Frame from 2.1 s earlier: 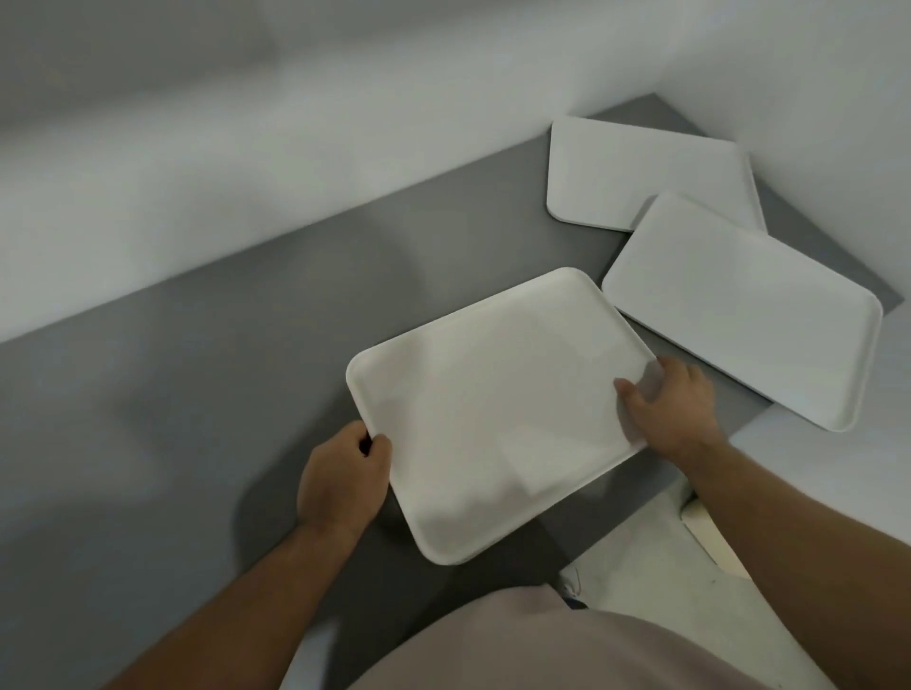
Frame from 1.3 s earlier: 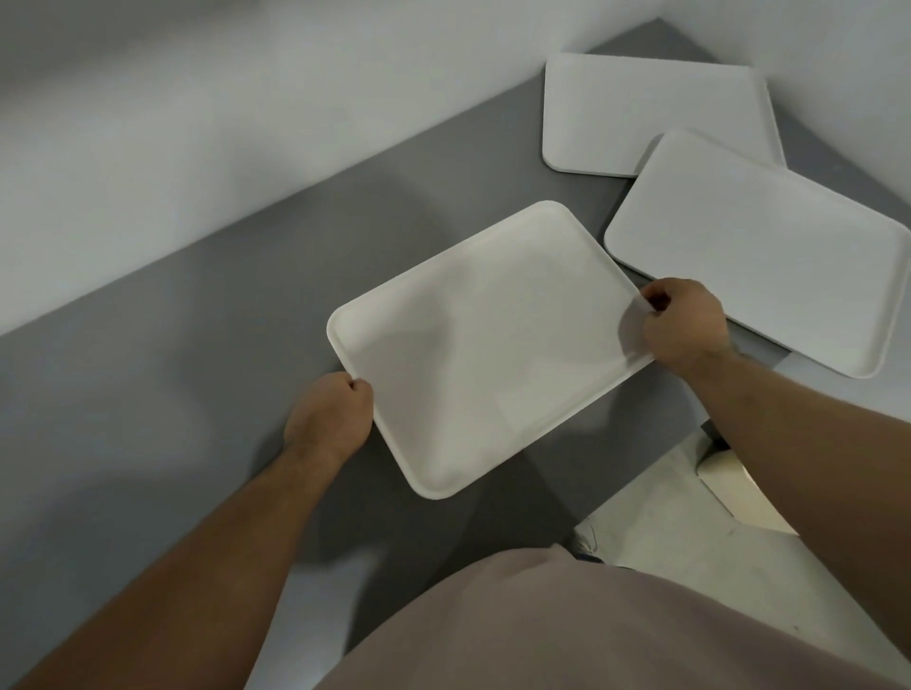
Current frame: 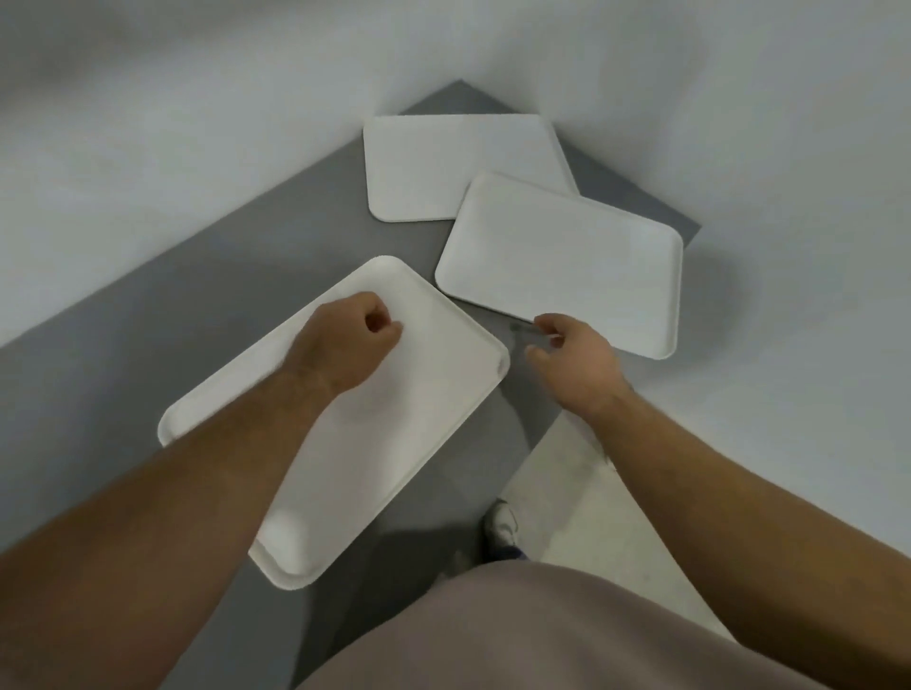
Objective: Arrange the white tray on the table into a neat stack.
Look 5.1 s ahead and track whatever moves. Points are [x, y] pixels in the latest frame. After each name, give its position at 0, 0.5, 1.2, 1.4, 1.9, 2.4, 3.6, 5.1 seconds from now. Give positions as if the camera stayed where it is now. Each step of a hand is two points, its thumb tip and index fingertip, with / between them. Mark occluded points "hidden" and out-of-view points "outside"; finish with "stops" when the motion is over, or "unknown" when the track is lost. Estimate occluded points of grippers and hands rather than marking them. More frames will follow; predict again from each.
white rectangular tray: [564, 262] [564, 262] [566, 236] [507, 230] [354, 372] [355, 400] [352, 405] [384, 340]
left hand: [396, 325]/[383, 333] [516, 267]/[496, 248] [459, 196]/[432, 198] [400, 194]/[383, 217] [177, 436]/[189, 439] [193, 467]/[185, 477] [280, 384]/[261, 399] [400, 196]/[377, 199]
right hand: [532, 346]/[540, 319] [674, 294]/[704, 290] [659, 292]/[657, 282] [639, 235]/[622, 252] [480, 287]/[474, 285] [457, 301]/[441, 288] [461, 324]/[463, 318] [574, 158]/[577, 150]

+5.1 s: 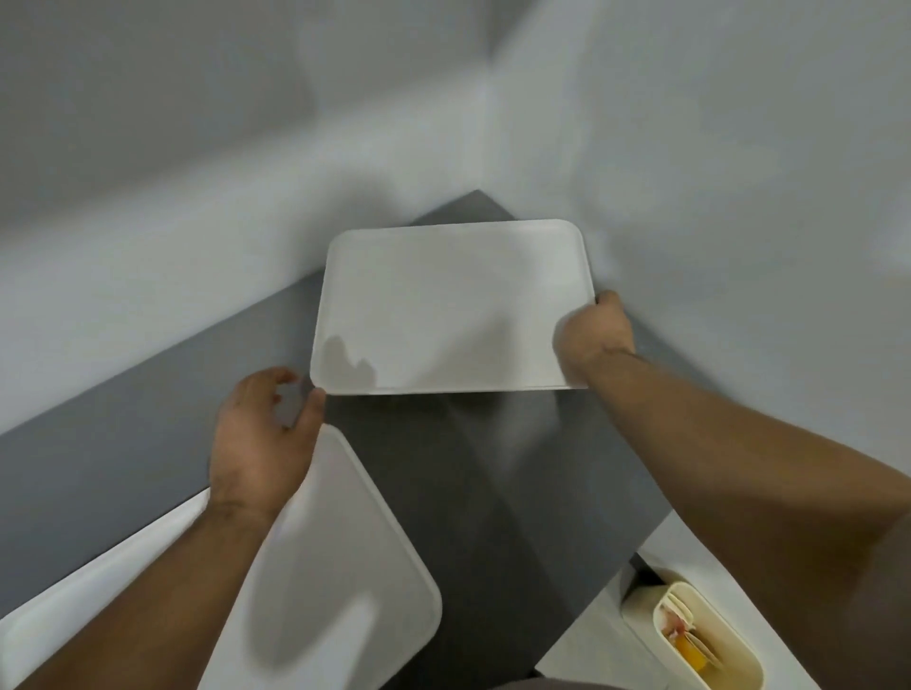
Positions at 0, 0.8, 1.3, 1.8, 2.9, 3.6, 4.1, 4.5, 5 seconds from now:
white rectangular tray: [455, 307] [205, 612] [208, 660] [218, 643] [342, 558] [483, 350] [461, 285] [448, 269] [445, 265]
left hand: [322, 390]/[302, 382] outside outside outside [233, 681]/[161, 554] [413, 420]/[371, 376] [395, 341]/[353, 302] [379, 320]/[342, 287] [385, 314]/[352, 281]
right hand: [581, 320]/[590, 305] [401, 481]/[409, 486] [405, 528]/[398, 521] [405, 520]/[401, 506] [428, 578]/[461, 520] [548, 359]/[558, 331] [515, 292]/[530, 272] [500, 275]/[516, 258] [515, 279]/[528, 254]

